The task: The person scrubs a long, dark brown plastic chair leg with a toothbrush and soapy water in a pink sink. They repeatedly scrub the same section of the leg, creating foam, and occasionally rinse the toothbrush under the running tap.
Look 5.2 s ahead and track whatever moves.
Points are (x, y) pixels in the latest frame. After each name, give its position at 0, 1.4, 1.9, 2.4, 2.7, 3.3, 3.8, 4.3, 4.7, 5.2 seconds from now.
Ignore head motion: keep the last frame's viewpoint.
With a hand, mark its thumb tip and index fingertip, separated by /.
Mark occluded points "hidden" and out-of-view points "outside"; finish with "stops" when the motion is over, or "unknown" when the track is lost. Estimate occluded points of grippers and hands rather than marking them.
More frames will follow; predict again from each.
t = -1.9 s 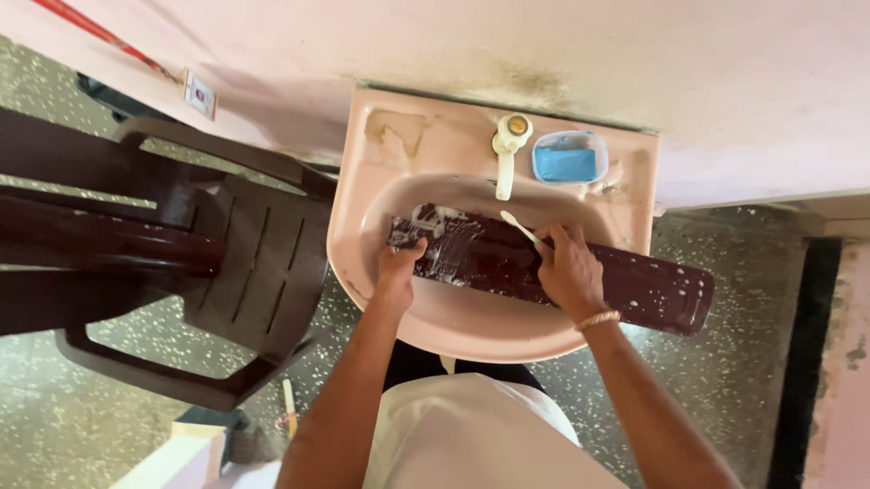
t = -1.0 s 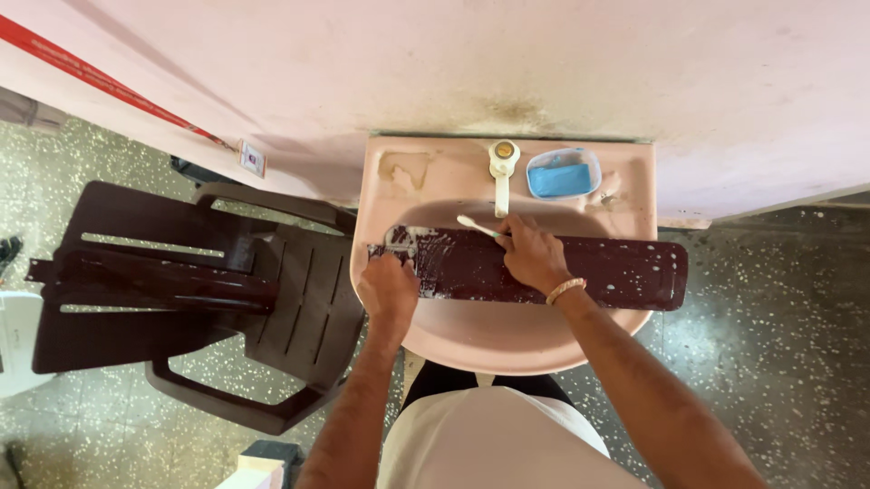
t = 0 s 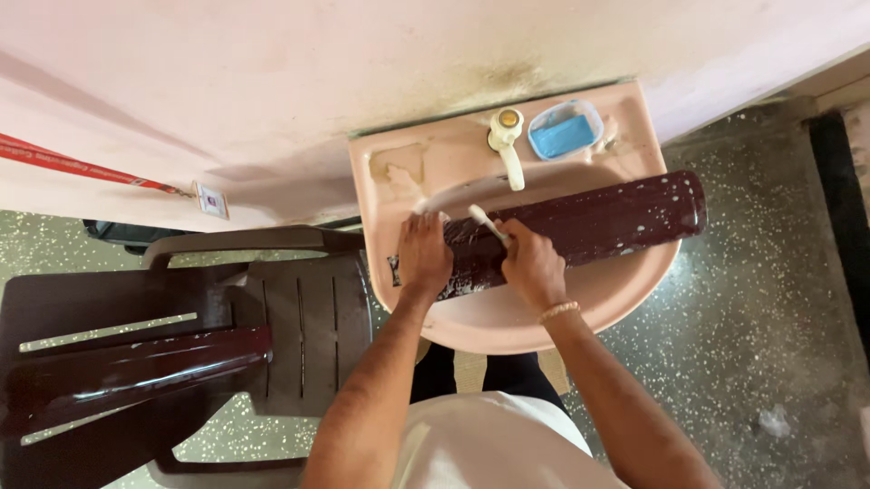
white toothbrush: (498, 234) (476, 240) (480, 245) (477, 250) (491, 253) (521, 231) (478, 242) (480, 244) (490, 244) (502, 241)
left hand: (436, 241)/(442, 218) (433, 236)/(438, 212) (438, 231)/(442, 212) (443, 226)/(444, 217) (444, 223)/(443, 217) (441, 223)/(438, 215) (425, 235)/(429, 206) (426, 235)/(437, 218) stops
right hand: (506, 262)/(491, 240) (495, 258)/(472, 232) (505, 258)/(481, 233) (511, 259)/(482, 231) (516, 261)/(490, 236) (525, 259)/(502, 233) (496, 260)/(471, 239) (503, 261)/(478, 241) (516, 258)/(493, 234) (524, 261)/(502, 231)

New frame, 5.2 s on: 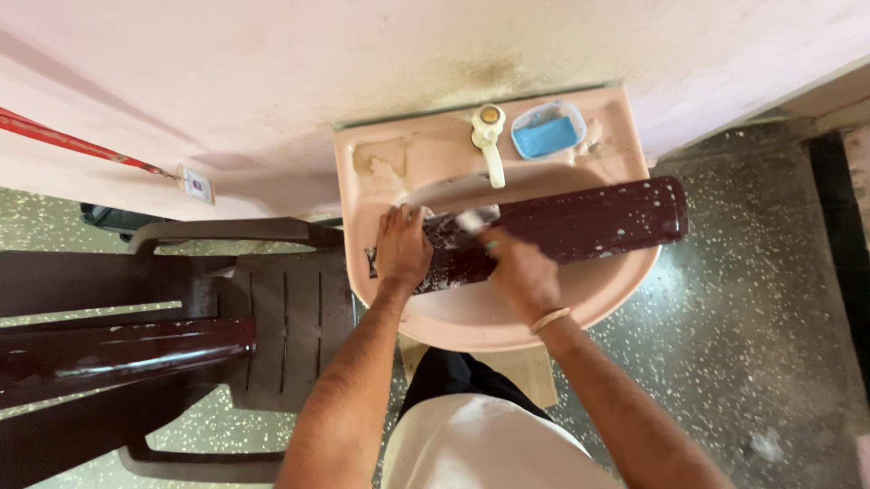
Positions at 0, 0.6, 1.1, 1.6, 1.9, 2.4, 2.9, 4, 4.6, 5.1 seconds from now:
white toothbrush: (489, 240) (488, 246) (478, 247) (466, 259) (484, 249) (469, 262) (459, 277) (506, 239) (477, 247) (481, 244)
right hand: (510, 262)/(489, 230) (509, 253)/(489, 232) (507, 254)/(481, 227) (500, 265)/(467, 241) (497, 262)/(475, 239) (500, 266)/(471, 250) (503, 264)/(475, 252) (510, 263)/(508, 259) (490, 263)/(471, 242) (497, 253)/(476, 239)

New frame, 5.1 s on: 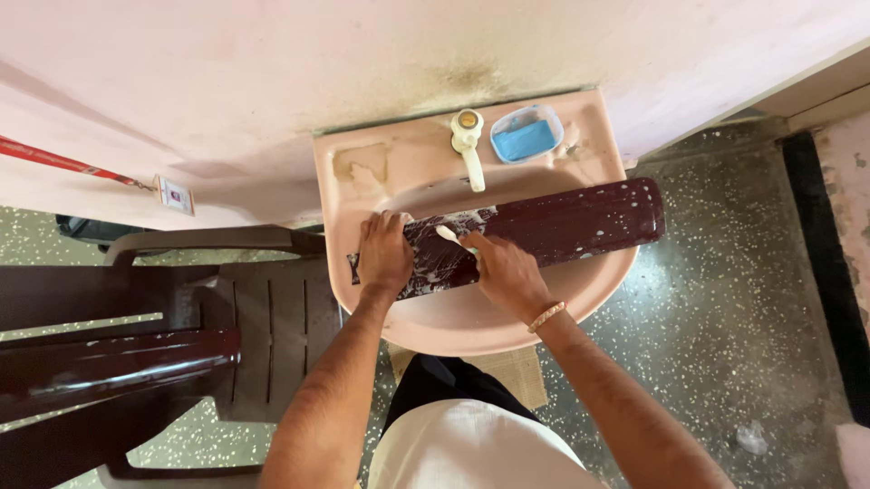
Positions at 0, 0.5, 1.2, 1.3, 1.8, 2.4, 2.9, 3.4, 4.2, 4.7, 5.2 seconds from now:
white toothbrush: (469, 249) (474, 250) (474, 253) (473, 252) (481, 247) (463, 275) (474, 263) (461, 288) (461, 304) (460, 302) (468, 291)
right hand: (486, 257)/(465, 243) (488, 251)/(467, 242) (477, 263)/(465, 255) (479, 261)/(467, 254) (479, 263)/(468, 254) (485, 282)/(477, 269) (492, 267)/(474, 249) (489, 287)/(472, 276) (482, 318)/(458, 299) (485, 313)/(465, 297) (488, 299)/(476, 288)

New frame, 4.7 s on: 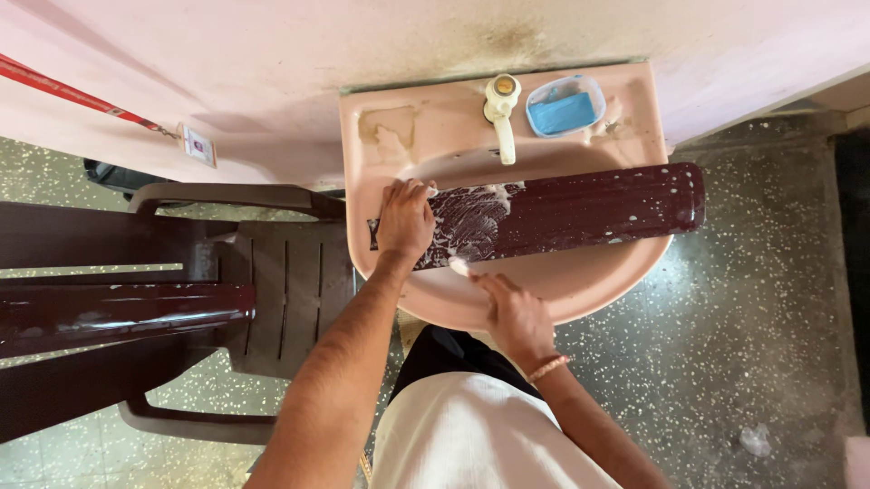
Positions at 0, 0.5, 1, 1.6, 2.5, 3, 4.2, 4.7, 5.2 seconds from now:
white toothbrush: (480, 281) (489, 270) (491, 271) (500, 283) (466, 280) (516, 262) (548, 195) (569, 137) (567, 233)
right hand: (505, 295)/(486, 277) (510, 281)/(499, 269) (510, 288)/(496, 272) (499, 291)/(483, 275) (483, 282)/(470, 276) (515, 275)/(507, 264) (559, 209)/(546, 203) (573, 137)/(572, 131) (571, 247)/(564, 234)

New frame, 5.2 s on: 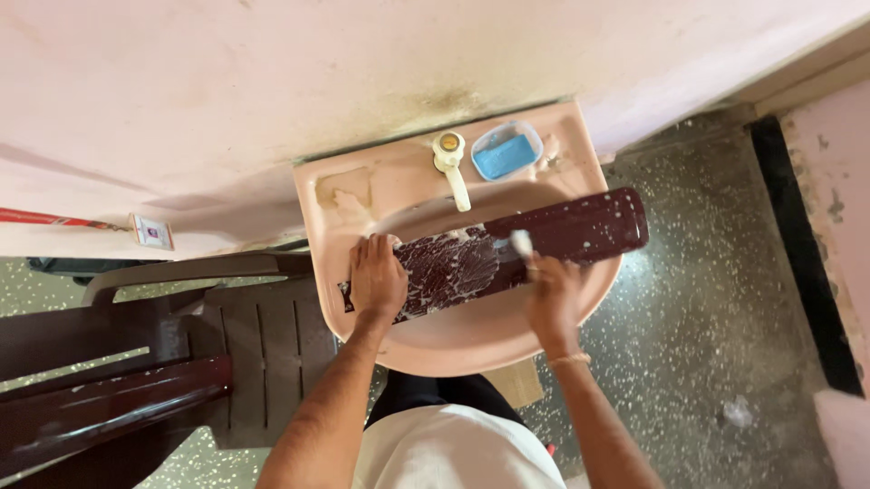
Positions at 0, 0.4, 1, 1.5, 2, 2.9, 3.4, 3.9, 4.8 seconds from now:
long dark brown plastic blade: (495, 257) (488, 255) (488, 258) (489, 255) (491, 252) (491, 254) (488, 253) (466, 257) (470, 256)
white toothbrush: (531, 264) (529, 243) (494, 262) (499, 281) (510, 297) (523, 297) (527, 288) (520, 245) (478, 251)
left hand: (388, 254)/(392, 240) (386, 255)/(391, 241) (385, 256)/(391, 242) (387, 254)/(391, 242) (386, 253)/(394, 244) (388, 251)/(395, 243) (478, 222)/(464, 233) (449, 214)/(443, 230) (429, 211)/(426, 208)
right hand: (537, 276)/(529, 264) (535, 247)/(523, 243) (504, 271)/(497, 262) (514, 291)/(504, 286) (522, 309)/(514, 301) (540, 306)/(537, 300) (539, 299)/(527, 290) (524, 248)/(513, 239) (494, 254)/(479, 244)

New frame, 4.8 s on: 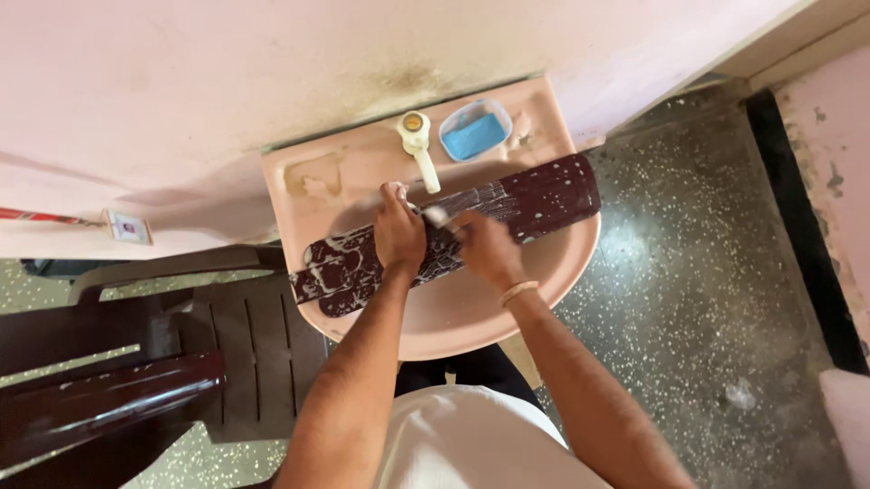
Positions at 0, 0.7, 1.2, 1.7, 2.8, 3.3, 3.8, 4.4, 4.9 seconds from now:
white toothbrush: (455, 230) (433, 241) (432, 239) (449, 249) (484, 257) (506, 256) (495, 256) (504, 223) (480, 227)
left hand: (404, 191)/(402, 188) (396, 191)/(400, 190) (397, 191)/(399, 191) (397, 192)/(400, 191) (407, 195)/(407, 193) (427, 198)/(421, 214) (426, 199)/(421, 214) (430, 201)/(421, 217) (436, 202)/(426, 210)
right hand: (471, 232)/(457, 223) (456, 251)/(441, 241) (453, 245)/(435, 235) (461, 249)/(451, 247) (494, 267)/(485, 263) (518, 267)/(514, 263) (509, 260)/(510, 264) (510, 223)/(499, 220) (494, 236)/(480, 232)

